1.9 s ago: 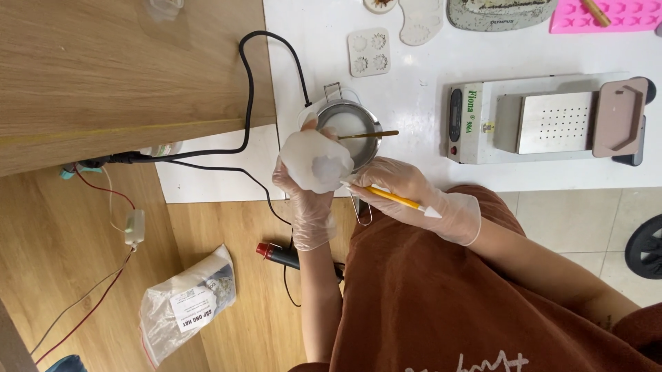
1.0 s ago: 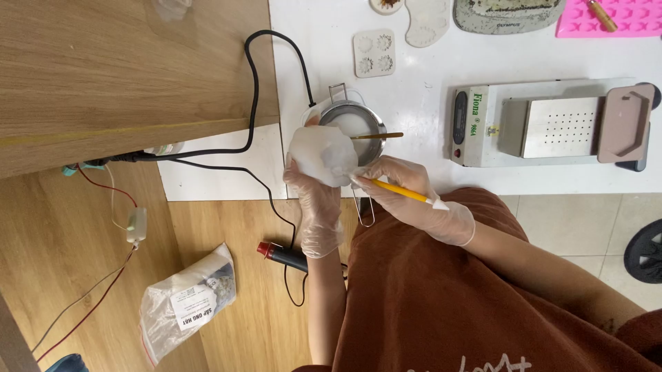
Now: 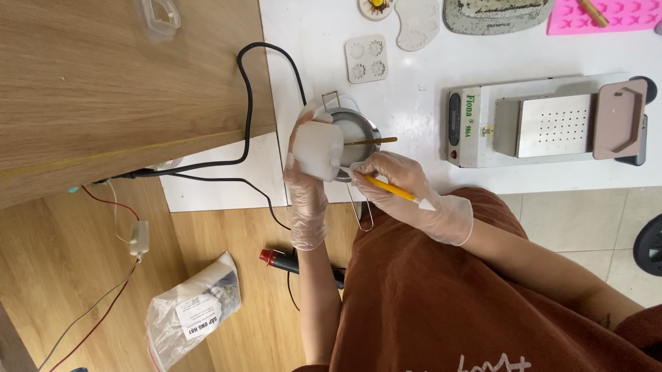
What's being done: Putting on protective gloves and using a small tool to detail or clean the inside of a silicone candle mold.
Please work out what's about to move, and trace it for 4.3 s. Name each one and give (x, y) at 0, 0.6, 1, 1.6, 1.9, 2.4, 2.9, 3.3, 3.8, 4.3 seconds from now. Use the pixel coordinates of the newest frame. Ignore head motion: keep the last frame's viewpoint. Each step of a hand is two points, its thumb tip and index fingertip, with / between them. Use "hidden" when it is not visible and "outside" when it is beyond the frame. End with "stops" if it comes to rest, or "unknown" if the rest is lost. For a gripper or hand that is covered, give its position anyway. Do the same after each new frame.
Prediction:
yellow-handled detailing tool: (389, 188) (381, 192) (382, 195) (379, 199) (390, 180) (389, 184) (383, 190) (387, 183) (393, 168) (383, 177)
left hand: (282, 175)/(311, 112) (282, 170)/(307, 111) (282, 158)/(303, 114) (285, 151)/(305, 117) (277, 161)/(301, 116) (278, 146)/(309, 120) (274, 143)/(303, 123) (274, 142)/(302, 128) (300, 138)/(313, 109) (295, 162)/(312, 110)
right hand: (353, 177)/(361, 175) (346, 178)/(358, 173) (349, 178)/(360, 173) (348, 180)/(358, 178) (353, 175)/(360, 172) (354, 184)/(358, 174) (348, 176)/(360, 174) (350, 178)/(359, 172) (356, 163)/(362, 159) (353, 163)/(363, 160)

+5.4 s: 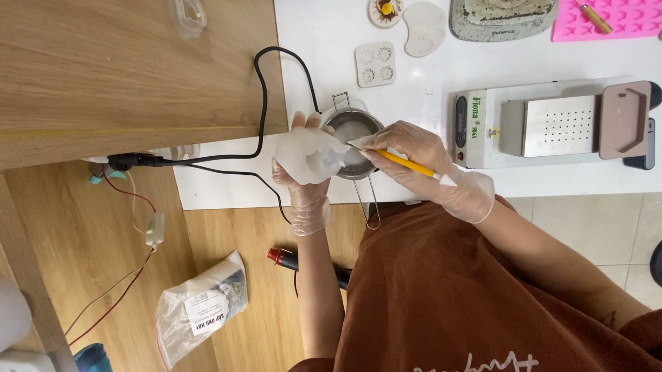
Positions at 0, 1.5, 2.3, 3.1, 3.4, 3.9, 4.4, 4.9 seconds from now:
translucent white silicone candle mold: (309, 155) (332, 150) (307, 149) (324, 155) (327, 159) (327, 158) (331, 165) (343, 169)
yellow-handled detailing tool: (403, 162) (394, 174) (408, 179) (394, 203) (402, 180) (421, 168) (412, 175) (413, 176)
left hand: (272, 165)/(301, 121) (299, 173)/(326, 117) (271, 144)/(299, 110) (306, 167)/(313, 145) (314, 167)/(312, 153) (303, 168)/(311, 149) (303, 175)/(316, 127) (320, 176)/(321, 133)
right hand: (367, 155)/(370, 145) (364, 171)/(365, 163) (372, 171)/(374, 163) (361, 180)/(372, 179) (371, 162)/(378, 164) (384, 155)/(392, 156) (374, 175)/(384, 169) (370, 168)/(388, 168)

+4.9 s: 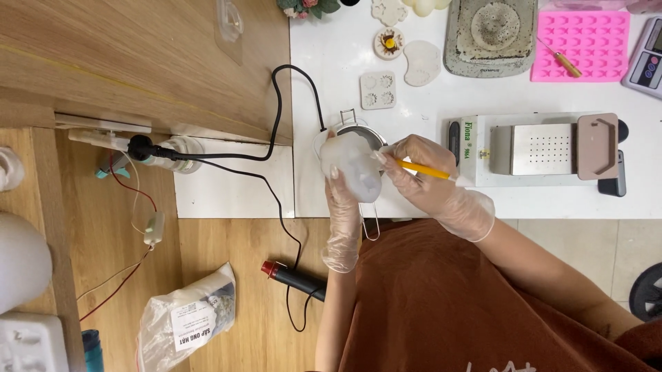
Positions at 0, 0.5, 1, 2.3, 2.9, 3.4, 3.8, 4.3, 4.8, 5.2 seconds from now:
translucent white silicone candle mold: (352, 165) (355, 175) (360, 177) (364, 180) stops
yellow-handled detailing tool: (419, 168) (415, 142) (411, 119) (407, 149) (391, 122) (401, 108) (404, 124) (396, 124) (378, 129) (379, 108)
left hand: (333, 165)/(331, 135) (336, 175)/(342, 155) (338, 172)/(354, 153) (331, 172)/(358, 166) (335, 179)/(352, 170) (331, 177)/(352, 166) (329, 171)/(352, 161) (329, 167)/(362, 164) (329, 174)/(351, 163) (331, 173)/(353, 164)
right hand: (379, 159)/(395, 161) (376, 143)/(393, 154) (377, 139)/(390, 150) (386, 162)/(395, 159) (367, 147)/(385, 147) (369, 133)/(377, 142) (366, 144)/(376, 146) (367, 149)/(374, 142) (355, 148)/(369, 138) (355, 138)/(372, 145)

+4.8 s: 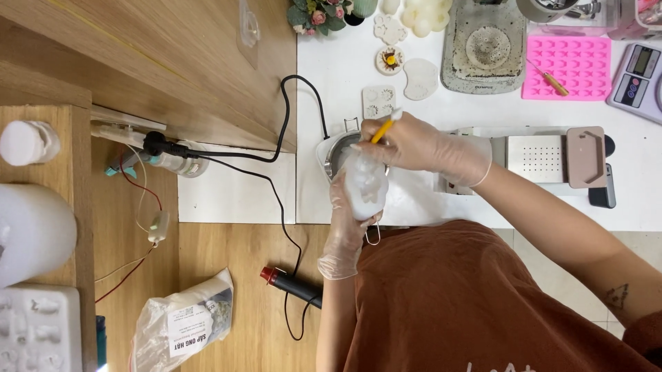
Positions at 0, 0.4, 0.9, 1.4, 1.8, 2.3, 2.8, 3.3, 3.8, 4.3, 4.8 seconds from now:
translucent white silicone candle mold: (364, 183) (366, 183) (364, 180) (363, 180) (362, 185) (358, 184) (359, 188) (367, 194) (368, 198) stops
yellow-handled detailing tool: (381, 132) (383, 111) (392, 132) (400, 127) (406, 137) (394, 121) (403, 129) (397, 149) (377, 159) (385, 164) (373, 156)
left hand: (332, 175)/(352, 168) (333, 175)/(354, 170) (328, 174)/(349, 165) (329, 168)/(356, 161) (338, 164)/(375, 164) (328, 163)/(375, 176) (337, 164)/(383, 177) (346, 165)/(384, 178) (361, 186)/(370, 175) (364, 208)/(360, 176) (342, 175)/(365, 181)
right hand: (358, 150)/(372, 141) (359, 138)/(375, 146) (361, 154)/(375, 151) (369, 148)/(377, 148) (372, 161)/(382, 155) (362, 153)/(374, 152) (373, 160)/(382, 160) (368, 176)/(373, 167) (361, 185)/(368, 171) (361, 186)/(370, 171) (359, 185)/(376, 174)

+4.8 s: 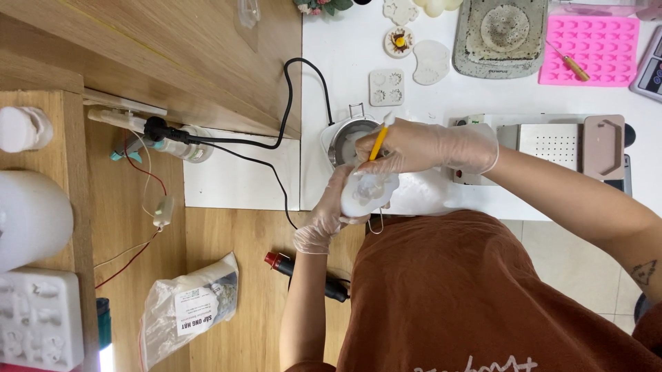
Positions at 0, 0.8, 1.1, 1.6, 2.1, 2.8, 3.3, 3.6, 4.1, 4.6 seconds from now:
translucent white silicone candle mold: (368, 188) (362, 186) (365, 183) (353, 149) (361, 146) (362, 146) (360, 148) (353, 162) (356, 168) (357, 169)
yellow-handled detailing tool: (378, 144) (387, 153) (388, 134) (424, 119) (408, 131) (399, 133) (424, 118) (458, 114) (404, 136) (396, 140)
left hand: (346, 163)/(369, 169) (331, 163)/(363, 168) (332, 162)/(358, 164) (368, 146)/(333, 125) (381, 153)/(337, 123) (380, 154)/(339, 127) (379, 152)/(333, 129) (327, 153)/(343, 145) (328, 156)/(344, 155) (330, 152)/(348, 154)
right hand: (363, 174)/(381, 163) (362, 174)/(367, 162) (366, 165)/(374, 160) (388, 134)/(395, 138) (379, 139)/(386, 133) (378, 142)/(376, 131) (387, 128)/(389, 127) (417, 117)/(416, 124) (372, 148)/(375, 141) (368, 148)/(377, 141)

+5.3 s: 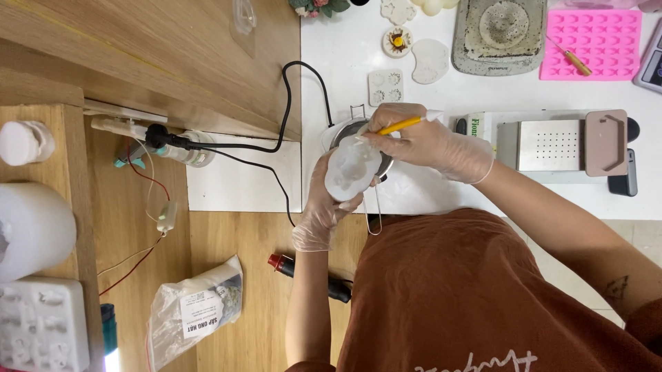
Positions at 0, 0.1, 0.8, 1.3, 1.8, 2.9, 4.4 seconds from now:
translucent white silicone candle mold: (352, 168) (352, 168) (352, 167) (353, 173) (357, 176) (363, 181) (357, 174)
yellow-handled detailing tool: (398, 126) (393, 135) (383, 100) (400, 117) (399, 130) (388, 131) (381, 136)
left hand: (328, 154)/(348, 149) (327, 152)/(350, 149) (327, 151)/(345, 149) (332, 154)/(347, 148) (332, 157)/(347, 153) (350, 163)/(359, 155) (342, 157)/(356, 155)
right hand: (366, 143)/(373, 140) (361, 149)/(367, 144) (353, 126)/(366, 135) (364, 144)/(371, 144) (367, 151)/(375, 145) (369, 163)/(376, 160) (368, 160)/(364, 148)

